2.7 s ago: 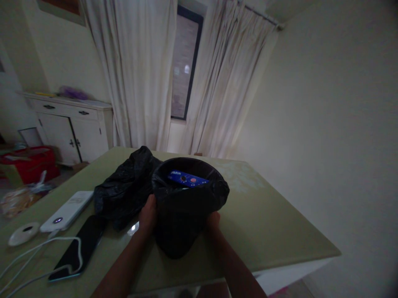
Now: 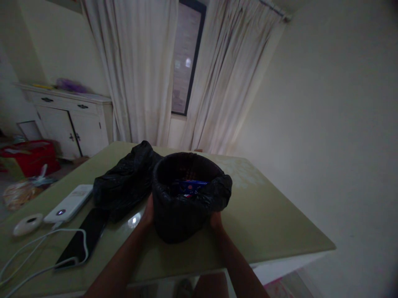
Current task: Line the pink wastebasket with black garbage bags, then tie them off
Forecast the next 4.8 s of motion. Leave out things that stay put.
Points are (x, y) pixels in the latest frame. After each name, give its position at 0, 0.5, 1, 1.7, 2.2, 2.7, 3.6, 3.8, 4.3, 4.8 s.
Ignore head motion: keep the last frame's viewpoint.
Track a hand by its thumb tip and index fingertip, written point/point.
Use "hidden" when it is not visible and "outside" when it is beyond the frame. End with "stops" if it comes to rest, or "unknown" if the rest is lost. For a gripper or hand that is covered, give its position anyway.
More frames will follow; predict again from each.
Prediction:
left hand: (159, 191)/(163, 194) (162, 192)/(161, 195) (161, 191)/(163, 194) (160, 191)/(162, 195) (162, 191)/(162, 196) (161, 189)/(162, 194) (161, 189)/(165, 194) (162, 189)/(164, 194) (147, 186)/(159, 191) (156, 223)/(156, 217)

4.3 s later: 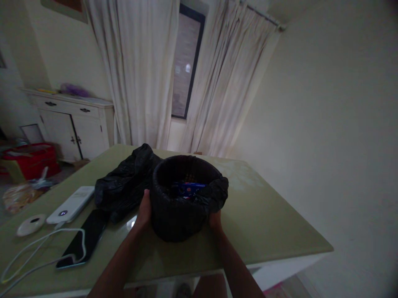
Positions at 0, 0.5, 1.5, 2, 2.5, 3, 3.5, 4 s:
pink plastic wastebasket: (183, 209) (184, 211) (187, 226) (182, 231) (186, 230) (191, 224) (184, 221) (184, 221)
black garbage bag with trash: (187, 203) (186, 205) (198, 197) (192, 192) (197, 191) (208, 173) (205, 175) (196, 181)
left hand: (148, 188)/(159, 193) (156, 224)/(156, 218) (183, 210)/(179, 213) (182, 206)/(177, 211) (187, 206)/(184, 209) (180, 198)/(180, 183) (159, 172)/(156, 166) (179, 156)/(175, 149)

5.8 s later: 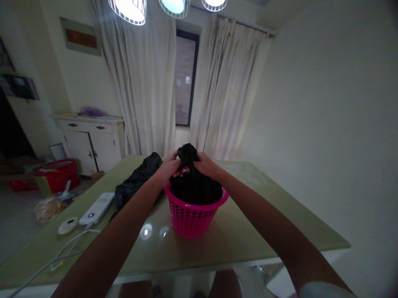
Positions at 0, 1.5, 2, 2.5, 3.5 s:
pink plastic wastebasket: (193, 217) (193, 217) (193, 217) (193, 217) (197, 206)
black garbage bag with trash: (194, 180) (196, 185) (195, 185) (193, 186) (217, 160)
left hand: (194, 156)/(189, 153) (193, 160)/(196, 166) (191, 156)/(187, 168) (193, 160)/(190, 164) (204, 204)/(199, 211)

